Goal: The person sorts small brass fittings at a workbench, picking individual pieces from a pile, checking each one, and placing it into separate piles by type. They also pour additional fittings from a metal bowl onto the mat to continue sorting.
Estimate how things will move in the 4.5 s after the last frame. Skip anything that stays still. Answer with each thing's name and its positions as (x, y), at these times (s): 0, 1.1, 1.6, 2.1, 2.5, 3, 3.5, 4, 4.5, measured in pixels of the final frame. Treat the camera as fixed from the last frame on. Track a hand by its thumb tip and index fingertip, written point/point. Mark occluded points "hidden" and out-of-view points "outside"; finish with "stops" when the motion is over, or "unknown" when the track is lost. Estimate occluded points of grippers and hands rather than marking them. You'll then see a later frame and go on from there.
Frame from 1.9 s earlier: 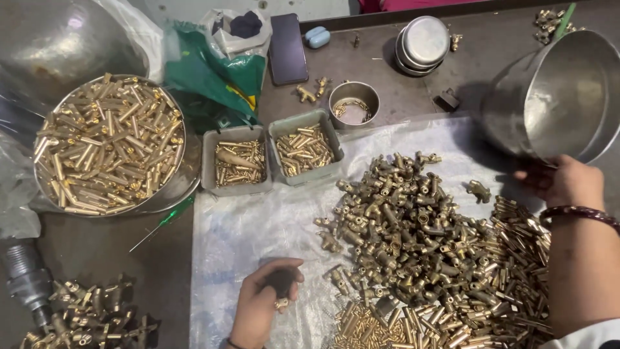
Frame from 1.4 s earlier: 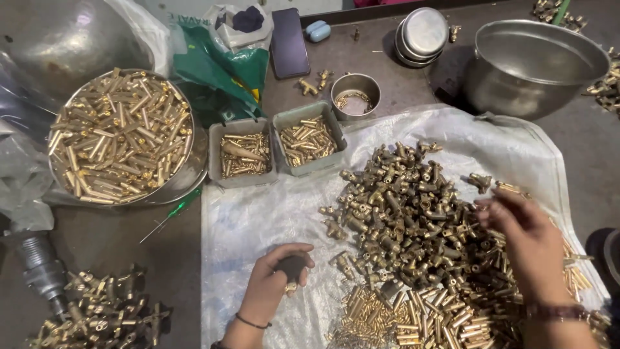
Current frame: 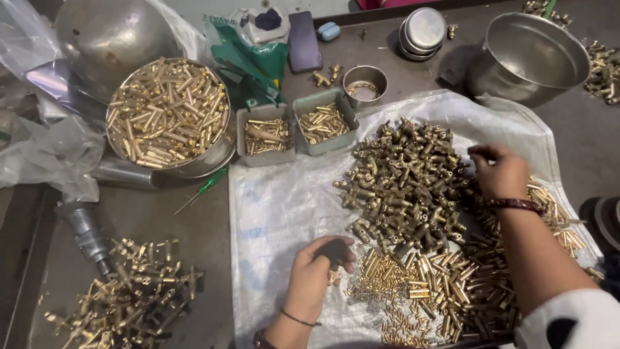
small dark metal block: (449, 79) (449, 79) (449, 79) (449, 79) (449, 79) (449, 79) (449, 79) (474, 77) (486, 96)
brass valve fitting: (333, 276) (347, 259) (337, 260) (329, 258) (326, 258) (323, 265) (326, 267) (332, 283) (328, 280)
left hand: (333, 251)/(349, 241) (344, 280)/(346, 253) (347, 276)/(351, 260) (337, 268)/(347, 255) (331, 267)/(341, 258) (334, 268)/(340, 269) (329, 281)/(340, 270) (335, 282)/(340, 284) (341, 281)/(343, 280)
right hand: (473, 160)/(470, 152) (364, 261)/(360, 244) (416, 234)/(417, 225) (450, 225)/(458, 220) (488, 187)/(484, 155) (534, 134)/(543, 138) (449, 102)/(449, 94) (461, 83)/(475, 65) (473, 114)/(497, 103)

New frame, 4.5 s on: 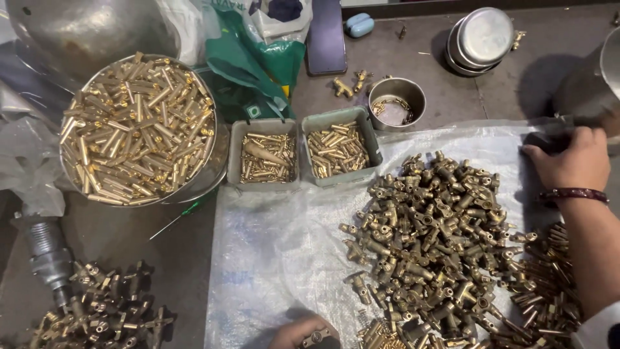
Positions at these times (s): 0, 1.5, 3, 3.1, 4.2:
small dark metal block: (554, 132) (554, 148) stops
brass valve fitting: (316, 338) (317, 332) outside outside (326, 320)
left hand: (330, 346)/(334, 339) outside/(343, 320) outside/(347, 344) outside (326, 342)/(341, 317)
right hand: (528, 149)/(566, 140) outside outside outside (437, 343)/(455, 333)

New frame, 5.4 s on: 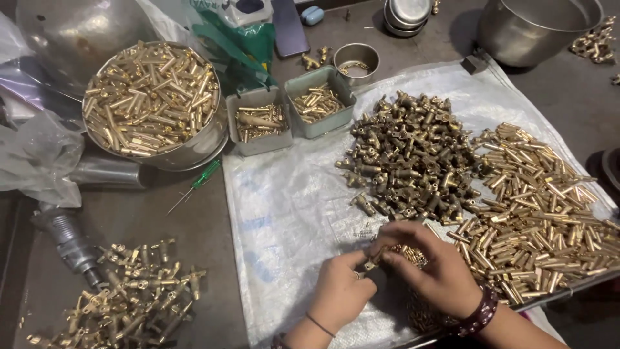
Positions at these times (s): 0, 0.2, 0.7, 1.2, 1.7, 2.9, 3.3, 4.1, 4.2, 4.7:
brass valve fitting: (371, 263) (375, 268) (350, 270) (351, 270) (352, 271) (344, 262) (175, 254) hidden hidden hidden
left hand: (378, 275)/(380, 261) (380, 282)/(385, 268) (357, 244)/(368, 247) (353, 244)/(363, 248) (347, 241)/(362, 245) (344, 240)/(354, 223) (181, 255)/(172, 234) (381, 275)/(392, 253) (379, 278)/(391, 255) (388, 287)/(399, 276)
right hand: (392, 257)/(387, 225) (392, 259)/(386, 223) (391, 220)/(381, 203) (381, 229)/(377, 217) (367, 256)/(365, 241) (391, 220)/(386, 210) (398, 230)/(395, 215) (388, 257)/(392, 250) (383, 257)/(388, 249) (394, 266)/(394, 251)

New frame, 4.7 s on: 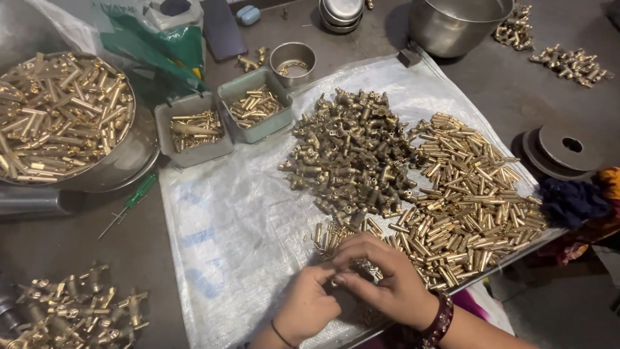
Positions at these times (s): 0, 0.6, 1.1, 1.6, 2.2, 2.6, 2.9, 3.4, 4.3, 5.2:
brass valve fitting: (334, 279) (324, 261) (339, 266) (350, 273) (345, 275) (339, 292) (277, 252) (304, 261) (325, 272) (352, 328)
left hand: (343, 297)/(353, 284) (336, 281)/(347, 256) (336, 285)/(344, 263) (355, 289)/(356, 276) (359, 294)/(363, 276) (344, 278)/(352, 275) (270, 233)/(292, 243) (291, 243)/(307, 259) (314, 265)/(326, 260) (358, 346)/(369, 327)
right hand: (341, 279)/(340, 264) (426, 196)/(430, 186) (357, 244)/(349, 230) (367, 245)/(359, 227) (359, 252)/(350, 231) (354, 271)/(342, 241) (323, 246)/(316, 234) (329, 248)/(322, 238) (375, 209)/(375, 201) (259, 236)/(239, 221)

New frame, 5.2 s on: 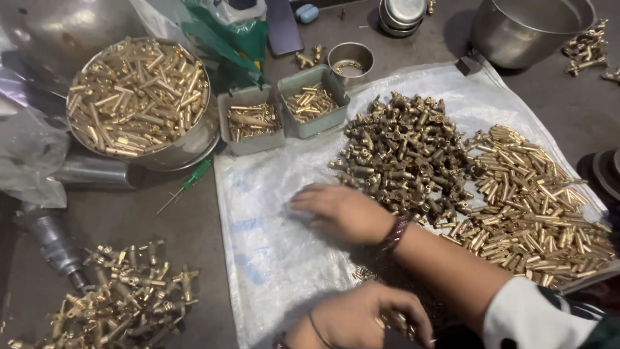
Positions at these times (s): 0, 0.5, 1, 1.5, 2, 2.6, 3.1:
brass valve fitting: (395, 320) (398, 290) (378, 251) (384, 252) (370, 247) (361, 244) (387, 265)
left hand: (401, 338)/(413, 322) (414, 312)/(422, 298) (382, 272)/(386, 251) (389, 273)/(390, 254) (377, 265)/(381, 245) (367, 263)/(372, 236) (387, 288)/(397, 271)
right hand: (308, 221)/(290, 204) (360, 189)/(354, 179) (391, 262)/(392, 251) (400, 252)/(398, 241) (434, 222)/(428, 215) (449, 234)/(454, 224) (404, 257)/(397, 250)

